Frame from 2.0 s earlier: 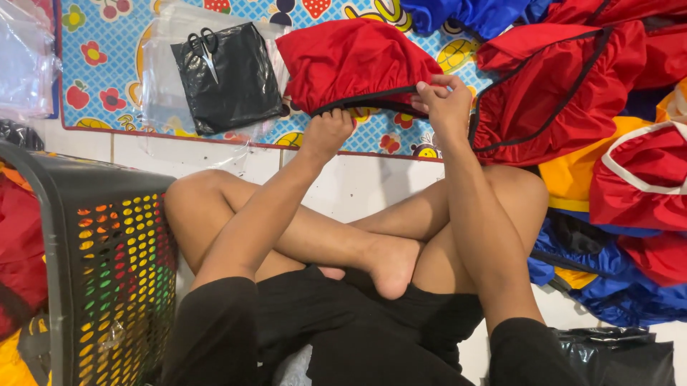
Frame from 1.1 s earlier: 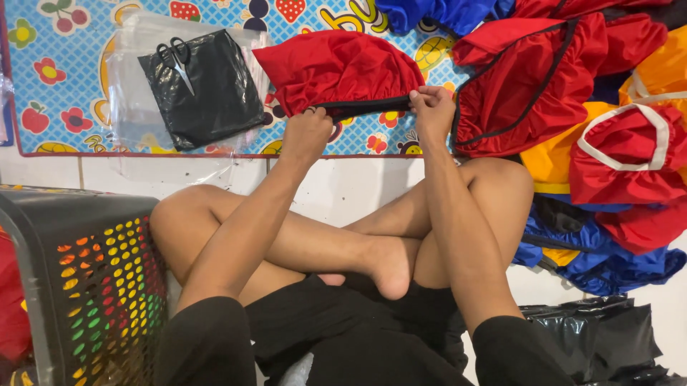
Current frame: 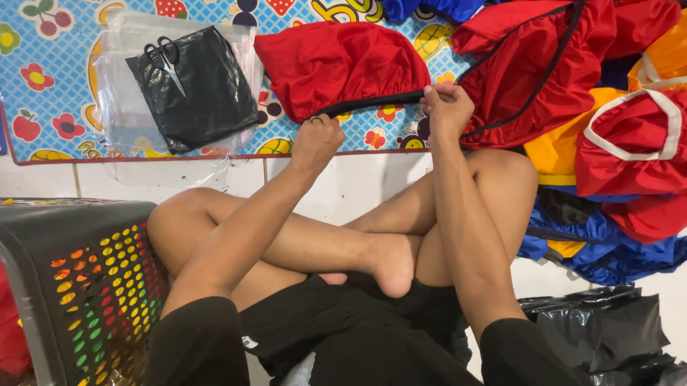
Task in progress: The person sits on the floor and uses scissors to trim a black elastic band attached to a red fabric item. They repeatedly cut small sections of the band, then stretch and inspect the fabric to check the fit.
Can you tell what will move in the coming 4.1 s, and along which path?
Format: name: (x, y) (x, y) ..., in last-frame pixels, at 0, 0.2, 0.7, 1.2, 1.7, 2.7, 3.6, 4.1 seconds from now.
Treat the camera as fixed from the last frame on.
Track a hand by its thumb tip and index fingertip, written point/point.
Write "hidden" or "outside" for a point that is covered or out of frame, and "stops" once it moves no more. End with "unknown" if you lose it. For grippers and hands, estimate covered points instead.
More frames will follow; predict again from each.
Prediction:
left hand: (324, 127)/(323, 130) (323, 124)/(323, 128) (313, 127)/(316, 123) (310, 114)/(315, 104) (368, 126)/(379, 117) (408, 99)/(406, 94) (405, 93)/(410, 90) (404, 102)/(403, 98)
right hand: (427, 86)/(432, 86) (421, 89)/(427, 91) (419, 88)/(426, 90) (421, 95)/(417, 94) (413, 100)/(414, 97) (423, 102)/(422, 88) (421, 104)/(412, 96) (423, 108)/(421, 103)

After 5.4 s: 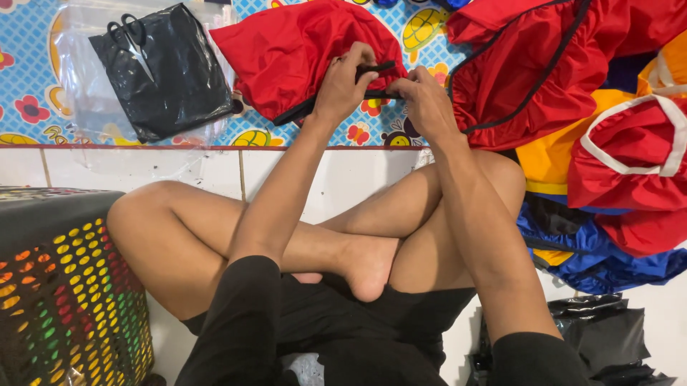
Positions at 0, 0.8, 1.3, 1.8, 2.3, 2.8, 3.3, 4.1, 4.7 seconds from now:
left hand: (376, 74)/(372, 63) (393, 92)/(400, 89) (385, 97)/(384, 95) (383, 102)/(389, 94) (364, 93)/(364, 98) (345, 100)/(353, 101) (355, 100)/(356, 89) (249, 103)/(243, 113) (253, 77)/(238, 75)
right hand: (402, 91)/(389, 91) (407, 88)/(414, 86) (407, 96)/(404, 93) (406, 97)/(404, 96) (402, 100)/(397, 100) (396, 101)/(391, 102) (371, 99)/(372, 95) (356, 95)/(355, 93) (349, 98)/(348, 94)

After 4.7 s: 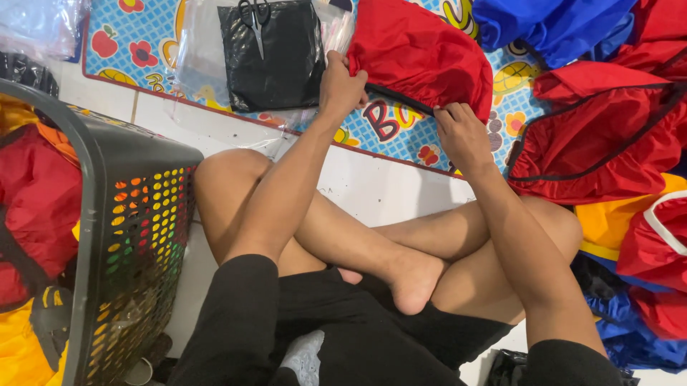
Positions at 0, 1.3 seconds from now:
left hand: (361, 72)/(350, 67) (376, 91)/(380, 91)
right hand: (438, 114)/(437, 111) (458, 120)/(450, 118)

